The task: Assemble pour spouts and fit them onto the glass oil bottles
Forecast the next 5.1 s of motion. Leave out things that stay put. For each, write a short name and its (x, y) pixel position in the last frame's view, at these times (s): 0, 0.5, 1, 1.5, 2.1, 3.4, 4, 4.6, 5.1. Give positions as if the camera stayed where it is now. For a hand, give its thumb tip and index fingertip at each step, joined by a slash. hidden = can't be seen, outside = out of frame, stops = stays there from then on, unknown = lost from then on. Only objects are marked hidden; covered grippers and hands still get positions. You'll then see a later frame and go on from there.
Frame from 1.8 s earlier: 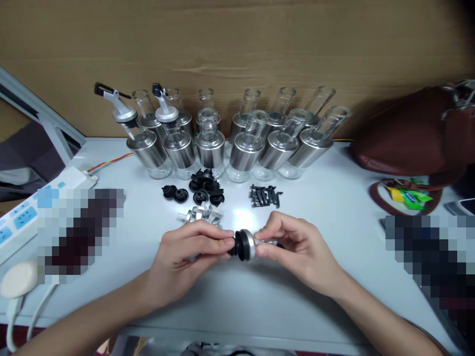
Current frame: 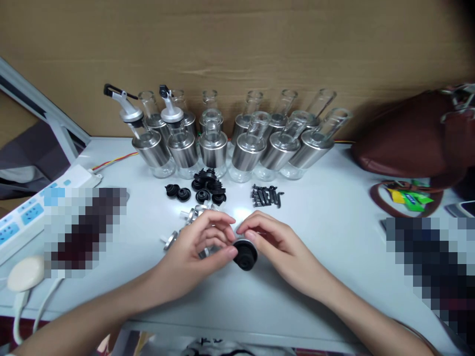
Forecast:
silver pour spout body: (243, 240) (239, 242) (242, 238) (238, 234) (237, 246) (236, 230) (241, 235) (246, 240) (248, 242)
black ribbed stopper: (245, 256) (242, 260) (242, 251) (239, 246) (238, 258) (236, 248) (236, 251) (240, 259) (242, 262)
black spout lever: hidden hidden hidden hidden hidden hidden (286, 186) (251, 222) (253, 227)
left hand: (235, 247)/(234, 226) (231, 243)/(240, 238) (236, 258)/(246, 234) (234, 251)/(236, 226) (228, 272)/(238, 246) (231, 250)/(242, 237) (229, 250)/(245, 247) (229, 253)/(250, 255) (229, 256)/(251, 255)
right hand: (244, 230)/(238, 239) (243, 242)/(243, 240) (248, 238)/(248, 239) (242, 254)/(233, 236) (249, 273)/(245, 262) (278, 204)/(276, 208) (289, 198)/(288, 200) (259, 231)/(260, 234) (258, 235)/(267, 244)

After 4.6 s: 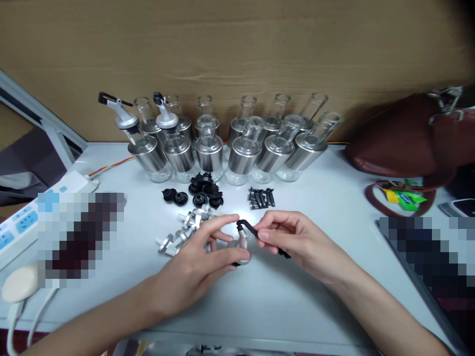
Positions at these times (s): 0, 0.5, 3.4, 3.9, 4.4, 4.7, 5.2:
silver pour spout body: (243, 244) (245, 246) (248, 65) hidden (310, 181) (280, 190) (271, 195)
black ribbed stopper: (237, 264) (239, 267) (244, 92) hidden (296, 192) (275, 201) (265, 204)
black spout lever: (248, 226) (250, 231) (267, 7) hidden (318, 146) (287, 172) (283, 175)
glass oil bottle with steel sleeve: (209, 156) (209, 156) (242, 163) (245, 247) (248, 261) (249, 265) (250, 270)
right hand: (255, 235)/(257, 238) (254, 239)/(264, 248) (220, 84)/outside unknown

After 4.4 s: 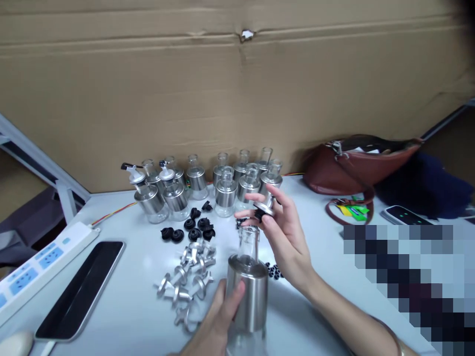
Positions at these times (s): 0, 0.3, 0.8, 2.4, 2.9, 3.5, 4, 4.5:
silver pour spout body: (265, 207) (250, 215) (246, 220) (289, 188) (218, 142) (192, 176) (195, 173) (195, 173)
black ribbed stopper: (260, 216) (249, 224) (245, 228) hidden hidden hidden (197, 181) (197, 181)
black spout lever: (257, 187) (251, 202) (250, 204) (300, 180) (231, 115) (191, 166) stops
glass oil bottle with steel sleeve: (244, 289) (250, 300) (246, 296) (259, 234) (206, 185) (198, 197) stops
right hand: (268, 215)/(268, 189) (252, 233)/(244, 212) (237, 247)/(238, 216) (274, 205)/(274, 197) (215, 155)/(187, 135) (191, 182)/(179, 176) (210, 195)/(194, 192) (215, 220)/(208, 225)

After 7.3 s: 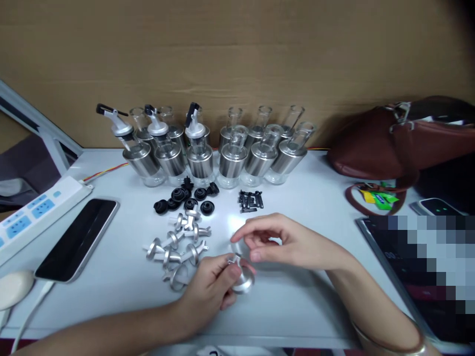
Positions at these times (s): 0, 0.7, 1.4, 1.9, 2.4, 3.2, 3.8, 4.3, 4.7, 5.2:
silver pour spout body: (241, 276) (243, 255) (241, 254) (240, 256) (240, 259) (231, 271) (234, 272) (241, 276) (242, 239) (249, 226)
small black nozzle tip: hidden hidden (262, 213) (251, 230) (247, 241) (246, 254) (250, 254) (262, 259) (264, 241) hidden
left hand: (240, 259)/(249, 278) (245, 258)/(248, 261) (242, 256)/(247, 262) (238, 255)/(245, 262) (238, 262)/(243, 265) (222, 285)/(244, 267) (227, 282)/(242, 279) (242, 297)/(252, 280) (183, 200)/(188, 192) (179, 191)/(181, 175)
right hand: (244, 259)/(232, 251) (266, 237)/(266, 241) (262, 212)/(265, 221) (250, 230)/(260, 234) (245, 237)/(259, 238) (250, 245)/(216, 255) (249, 252)/(234, 258) (262, 256)/(246, 261) (269, 244)/(252, 233) (261, 228)/(260, 223)

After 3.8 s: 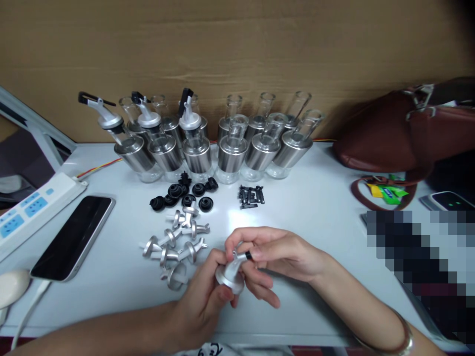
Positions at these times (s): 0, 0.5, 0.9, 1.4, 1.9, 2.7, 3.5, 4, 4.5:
silver pour spout body: (232, 274) (239, 280) (240, 240) (248, 225) (245, 220) (240, 230) (238, 238) (235, 241) (229, 232)
small black nozzle tip: (249, 255) (261, 261) (264, 242) hidden hidden hidden hidden hidden hidden
black ribbed stopper: (175, 191) (175, 191) (175, 188) (174, 185) (216, 221) (221, 234) (225, 239) (223, 242) (220, 238)
left hand: (224, 285)/(240, 280) (240, 304)/(251, 283) (178, 197)/(183, 188) (174, 187)/(175, 170) (210, 224)/(218, 216) (220, 248)/(219, 231) (224, 250)/(220, 240) (225, 254)/(223, 243) (223, 250)/(222, 234)
right hand: (248, 253)/(232, 259) (262, 259)/(245, 264) (269, 246)/(251, 233) (261, 227)/(260, 221) (254, 222)/(251, 217) (242, 232)/(247, 229) (240, 238)/(249, 236) (237, 239)/(245, 241) (223, 247)/(216, 233)

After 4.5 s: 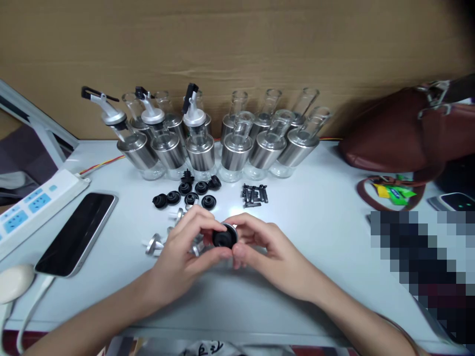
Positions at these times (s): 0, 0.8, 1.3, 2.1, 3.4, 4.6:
silver pour spout body: (233, 231) (229, 233) (224, 245) (224, 238) (230, 230) (234, 240)
small black nozzle tip: hidden hidden hidden hidden (221, 213) (228, 223)
black ribbed stopper: (224, 237) (228, 245) (223, 256) (224, 249) (227, 250) (229, 261)
left hand: (228, 249)/(226, 233) (219, 251)/(231, 226) (214, 267)/(231, 238) (218, 256)/(219, 244) (223, 248)/(238, 238) (224, 253)/(241, 249)
right hand: (227, 247)/(220, 232) (232, 261)/(222, 237) (232, 276)/(224, 254) (228, 267)/(220, 244) (256, 205)/(252, 203) (262, 201)/(267, 208)

